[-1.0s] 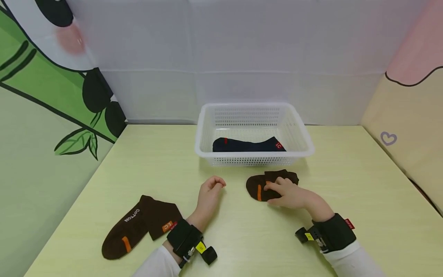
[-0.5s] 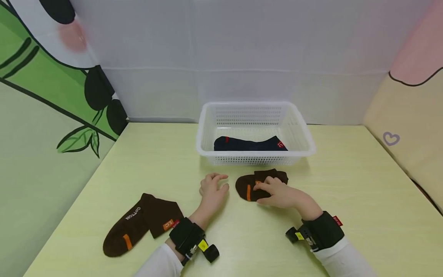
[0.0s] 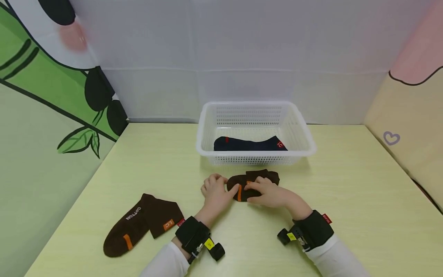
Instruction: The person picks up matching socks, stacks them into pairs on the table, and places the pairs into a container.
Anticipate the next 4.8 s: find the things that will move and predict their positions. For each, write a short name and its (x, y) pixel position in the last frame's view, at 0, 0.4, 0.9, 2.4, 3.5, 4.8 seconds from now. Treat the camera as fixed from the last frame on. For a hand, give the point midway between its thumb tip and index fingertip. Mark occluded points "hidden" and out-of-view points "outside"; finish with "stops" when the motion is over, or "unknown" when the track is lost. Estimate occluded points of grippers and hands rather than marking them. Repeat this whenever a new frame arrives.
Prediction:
brown sock with orange stripe: (253, 183) (253, 186) (251, 186) (265, 186) (260, 183) (262, 175)
right hand: (240, 194) (240, 186) (245, 190) (282, 170) (278, 182) (282, 177)

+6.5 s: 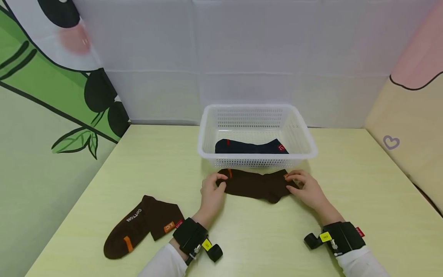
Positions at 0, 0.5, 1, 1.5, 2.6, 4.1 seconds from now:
brown sock with orange stripe: (144, 219) (144, 219) (144, 219) (144, 219) (144, 219) (173, 214)
left hand: (220, 180) (224, 185) (223, 185) (223, 183) (199, 184) (171, 205)

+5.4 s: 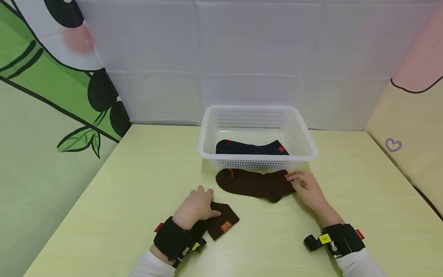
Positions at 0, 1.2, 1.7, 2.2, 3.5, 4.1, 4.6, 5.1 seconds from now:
brown sock with orange stripe: (211, 219) (223, 220) (226, 220) (220, 213) (238, 214) (247, 218) (248, 216) (252, 214)
left hand: (209, 207) (217, 208) (219, 212) (208, 213) (230, 215) (237, 222) (230, 213) (217, 206)
right hand: (282, 180) (239, 223) (236, 223) (243, 204) (251, 197) (254, 196) (260, 191) (269, 190)

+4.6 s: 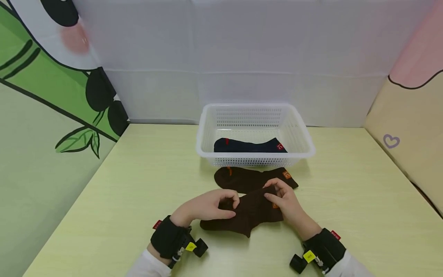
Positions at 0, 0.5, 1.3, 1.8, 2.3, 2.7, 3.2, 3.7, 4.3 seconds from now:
brown sock with orange stripe: (246, 215) (250, 212) (257, 215) (258, 214) (259, 214) (260, 214) (262, 213) stops
left hand: (229, 211) (216, 204) (213, 204) (218, 211) (216, 212) (218, 209) (216, 210) (215, 212) (216, 214)
right hand: (258, 189) (267, 188) (276, 191) (277, 197) (277, 204) (279, 204) (281, 205) (283, 204) (286, 203)

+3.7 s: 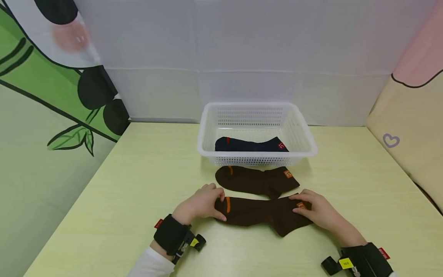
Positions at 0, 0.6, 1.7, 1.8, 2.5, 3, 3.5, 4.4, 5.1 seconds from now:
brown sock with orange stripe: (264, 212) (265, 212) (267, 212) (267, 212) (267, 212) (266, 198) (264, 185) (259, 178) (258, 180)
left hand: (217, 211) (218, 213) (217, 211) (217, 211) (215, 210) (217, 195) (214, 177) (213, 171) (214, 173)
right hand: (284, 203) (287, 202) (294, 202) (294, 201) (294, 208) (294, 193) (296, 181) (288, 171) (286, 173)

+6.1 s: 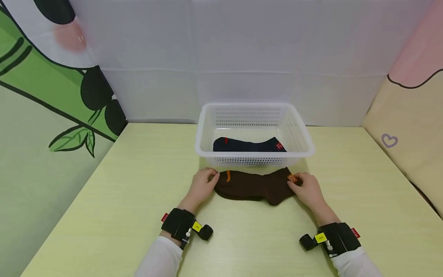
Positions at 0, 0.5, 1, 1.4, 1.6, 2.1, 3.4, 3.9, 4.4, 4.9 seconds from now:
brown sock with orange stripe: (256, 186) (256, 188) (256, 188) (256, 190) (256, 190) (258, 188) (259, 186) (256, 186) (254, 176) (258, 148)
left hand: (213, 175) (214, 177) (214, 176) (216, 182) (217, 182) (214, 172) (209, 168) (204, 168) (201, 157) (208, 137)
right hand: (284, 180) (285, 178) (286, 177) (280, 183) (278, 183) (278, 173) unknown

